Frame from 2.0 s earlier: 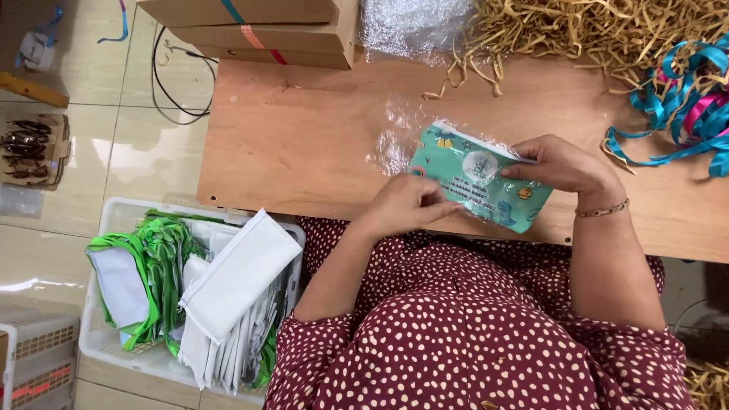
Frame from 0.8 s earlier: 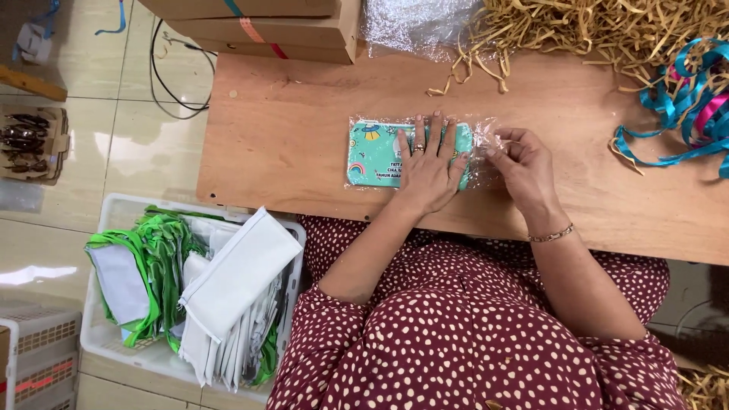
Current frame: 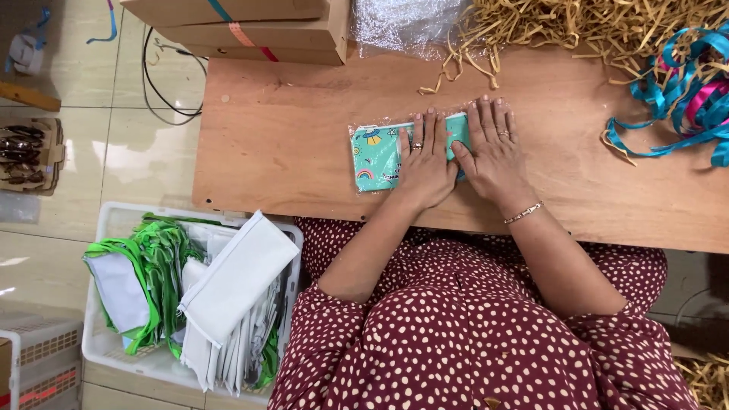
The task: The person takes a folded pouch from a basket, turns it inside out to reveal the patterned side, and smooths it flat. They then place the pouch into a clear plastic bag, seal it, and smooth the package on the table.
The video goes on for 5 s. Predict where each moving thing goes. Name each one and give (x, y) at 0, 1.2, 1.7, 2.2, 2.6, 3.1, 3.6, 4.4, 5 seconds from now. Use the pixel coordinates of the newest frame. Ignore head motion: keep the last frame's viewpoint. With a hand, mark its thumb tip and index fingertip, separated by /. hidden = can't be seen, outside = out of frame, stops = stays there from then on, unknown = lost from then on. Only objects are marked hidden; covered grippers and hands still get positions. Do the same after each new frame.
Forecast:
teal patterned pouch in a clear plastic bag: (412, 153) (417, 155) (426, 152) (425, 153) (427, 147) (423, 150) (428, 170) (482, 162) (486, 164)
left hand: (455, 162)/(442, 120) (373, 138)/(349, 110) (376, 151)/(372, 116) (393, 155)/(372, 114) (410, 162)/(404, 117) (425, 157)/(395, 123) (476, 141)/(459, 120) (477, 118)/(474, 100) (459, 117)/(458, 119)
right hand: (452, 147)/(471, 107) (474, 131)/(514, 100) (361, 189)/(374, 135) (489, 122)/(518, 85) (390, 165)/(406, 118) (518, 113)/(550, 82) (537, 136)/(548, 122) (538, 104)/(538, 99) (560, 105)/(548, 116)

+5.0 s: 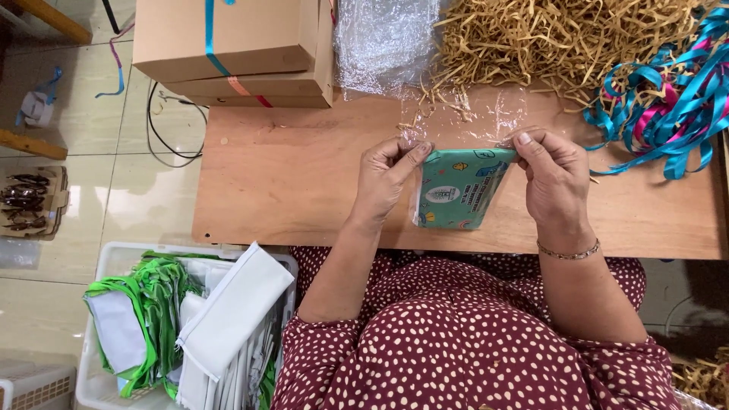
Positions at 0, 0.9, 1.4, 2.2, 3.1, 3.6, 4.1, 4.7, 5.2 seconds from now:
teal patterned pouch in a clear plastic bag: (459, 186) (455, 180) (454, 183) (451, 182) (426, 193) stops
left hand: (431, 146)/(431, 148) (434, 145)/(417, 129) (417, 143)/(386, 127) (435, 167)/(416, 160) (407, 144)/(386, 121) (423, 173)/(412, 142) (430, 176)/(413, 144) (429, 172)/(411, 139) (429, 171)/(410, 136)
right hand: (517, 132)/(508, 142) (514, 133)/(542, 107) (511, 155)/(490, 151) (479, 165)/(485, 159) (456, 144)/(464, 129) (419, 179)/(428, 148) (422, 157)/(429, 141) (497, 78)/(503, 83) (519, 91)/(523, 95)

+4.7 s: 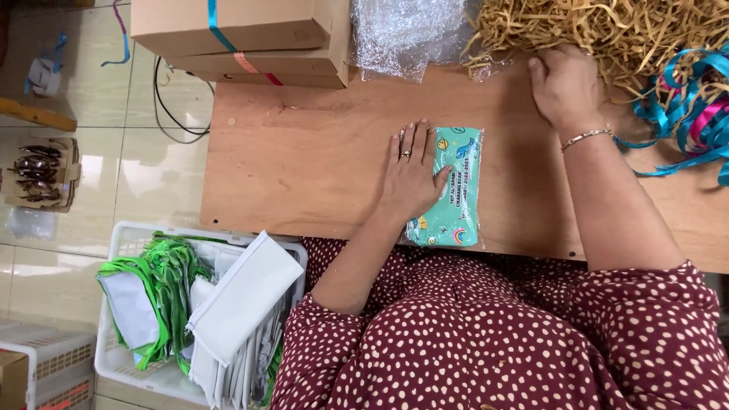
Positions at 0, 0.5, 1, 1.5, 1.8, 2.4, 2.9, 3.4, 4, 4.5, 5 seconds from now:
teal patterned pouch in a clear plastic bag: (445, 187) (445, 184) (457, 173) (457, 172) (456, 172) (456, 172) (456, 173) (429, 164) (429, 165) (427, 163) (436, 169)
left hand: (450, 166)/(432, 127) (450, 164)/(432, 125) (453, 156)/(430, 118) (449, 157)/(429, 120) (450, 157)/(429, 120) (451, 159)/(430, 121) (451, 158)/(429, 121) (425, 166)/(378, 135) (440, 150)/(428, 119) (438, 149)/(428, 117) (440, 159)/(414, 136)
right hand: (534, 60)/(540, 65) (560, 77)/(564, 82) (441, 159)/(454, 121) (436, 163)/(449, 124) (436, 163)/(448, 125) (436, 161)/(448, 125) (436, 163)/(447, 125) (447, 193)/(466, 158) (425, 209)/(440, 164) (423, 209)/(440, 164) (448, 206)/(451, 165)

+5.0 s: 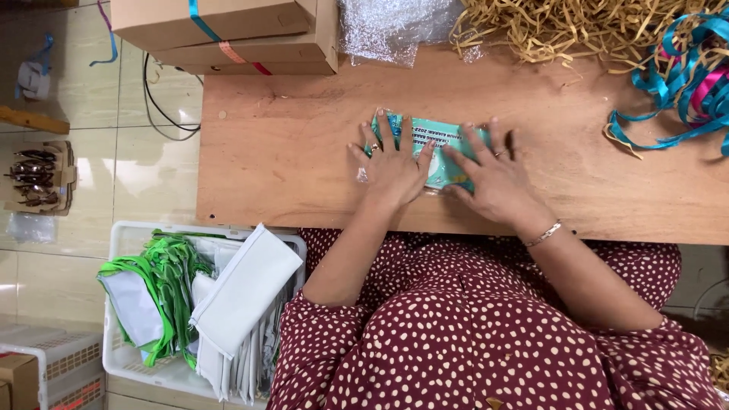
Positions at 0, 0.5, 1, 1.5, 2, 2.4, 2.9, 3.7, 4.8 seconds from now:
teal patterned pouch in a clear plastic bag: (431, 154) (449, 141) (451, 140) (446, 142) (440, 143) (442, 148) (383, 175) (364, 147) (288, 112)
left hand: (434, 143)/(407, 121) (418, 166)/(404, 126) (428, 163)/(404, 123) (430, 162)/(404, 125) (439, 176)/(418, 141) (420, 163)/(392, 138) (396, 162)/(363, 143) (400, 181)/(363, 163) (329, 118)/(280, 112)
right hand: (444, 190)/(445, 149) (395, 190)/(408, 139) (431, 153)/(445, 112) (450, 142)/(469, 101) (483, 150)/(502, 122) (490, 164)/(511, 137) (440, 188)/(444, 179) (416, 152)/(416, 130) (365, 165)/(356, 145)

